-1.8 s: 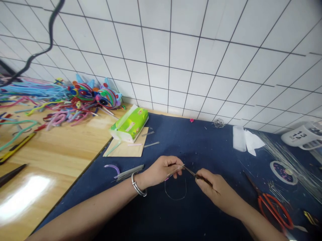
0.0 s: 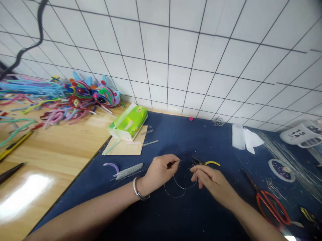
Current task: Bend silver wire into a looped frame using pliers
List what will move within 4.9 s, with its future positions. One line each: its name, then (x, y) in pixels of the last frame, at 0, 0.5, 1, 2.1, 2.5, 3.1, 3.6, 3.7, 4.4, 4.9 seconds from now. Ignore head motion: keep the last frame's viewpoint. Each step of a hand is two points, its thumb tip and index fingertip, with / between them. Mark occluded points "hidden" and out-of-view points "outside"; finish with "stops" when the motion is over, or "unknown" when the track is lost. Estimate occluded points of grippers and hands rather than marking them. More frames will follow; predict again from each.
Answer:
left hand: (178, 163)/(180, 165) (180, 162)/(183, 161) (182, 167)/(183, 166) (184, 169)/(184, 169) (182, 169)/(184, 170) (181, 170)/(182, 172) (180, 171)/(183, 170) (180, 170)/(184, 170) (184, 170)/(187, 175) (184, 176)/(185, 180)
right hand: (198, 172)/(191, 170) (194, 163)/(190, 162) (195, 168)/(190, 164) (191, 172)/(189, 176) (191, 173)/(189, 177) (191, 175)/(189, 178) (192, 175)/(191, 179) (193, 174)/(192, 178) stops

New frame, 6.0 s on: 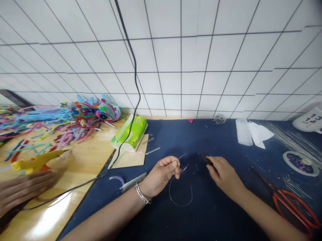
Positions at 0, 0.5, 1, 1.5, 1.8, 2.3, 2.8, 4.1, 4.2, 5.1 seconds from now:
yellow-handled pliers: (208, 161) (215, 158) (212, 168) (199, 178) (197, 179) (197, 180) stops
left hand: (177, 162)/(178, 166) (177, 162)/(179, 165) (179, 165)/(181, 166) (183, 170)/(186, 173) (182, 171)/(185, 172) (182, 172)/(185, 174) (183, 173)/(185, 177) (183, 176)/(187, 171) (183, 175)/(187, 171) (185, 176)/(187, 178)
right hand: (210, 167)/(207, 160) (219, 161)/(213, 152) (208, 172)/(206, 167) (196, 185)/(197, 177) (195, 187)/(197, 180) (197, 187)/(198, 183) (199, 187)/(199, 186) (200, 184)/(204, 193) (200, 184)/(204, 193) (200, 186)/(198, 184)

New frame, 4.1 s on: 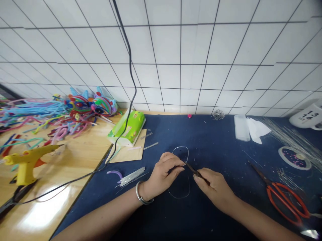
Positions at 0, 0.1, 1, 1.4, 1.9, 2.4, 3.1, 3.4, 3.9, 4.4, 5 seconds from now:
silver wire loop with pink bead: (180, 156) (180, 156) (186, 160) (187, 161) (186, 160) (183, 157) (189, 173) (189, 175) stops
left hand: (182, 169)/(185, 165) (181, 169)/(185, 165) (184, 169)/(186, 172) (184, 170)/(184, 172) (183, 170)/(184, 172) (178, 162)/(180, 164) (181, 163)/(183, 168) (183, 167)/(185, 170) stops
right hand: (198, 177)/(202, 186) (198, 177)/(202, 186) (198, 179)/(196, 177) (198, 180)/(196, 179) (198, 180)/(195, 180) (200, 176)/(198, 172) (203, 172)/(199, 167) (201, 175)/(198, 171) stops

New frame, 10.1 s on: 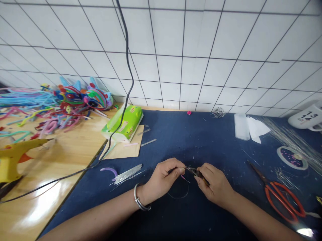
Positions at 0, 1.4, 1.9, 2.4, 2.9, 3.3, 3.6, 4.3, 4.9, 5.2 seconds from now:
silver wire loop with pink bead: (189, 175) (179, 175) (178, 175) (178, 173) (175, 173) (176, 166) (177, 163) (174, 162) (176, 164) (176, 165)
left hand: (183, 169)/(186, 174) (181, 166)/(184, 170) (179, 167)/(183, 169) (179, 168)/(183, 170) (179, 166)/(182, 170) (176, 156)/(178, 161) (170, 151)/(174, 159) (168, 150)/(172, 159) (172, 153)/(176, 163) (173, 155)/(177, 164)
right hand: (199, 178)/(196, 176) (201, 180)/(204, 183) (202, 180)/(203, 183) (201, 181)/(204, 184) (199, 181)/(202, 185) (199, 177)/(202, 183) stops

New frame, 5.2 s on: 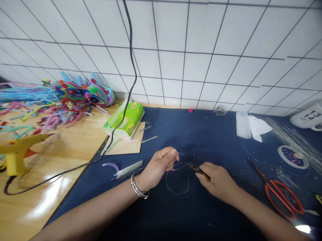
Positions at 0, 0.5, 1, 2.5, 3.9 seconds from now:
silver wire loop with pink bead: (177, 161) (177, 161) (179, 156) (180, 151) (180, 157)
left hand: (175, 151)/(178, 160) (175, 151)/(178, 160) (170, 148)/(176, 155) (183, 160)/(183, 165) (185, 169)/(185, 172)
right hand: (201, 175)/(204, 179) (199, 174)/(208, 181) (200, 173)/(207, 180) (199, 172)/(203, 180) (198, 178)/(197, 177)

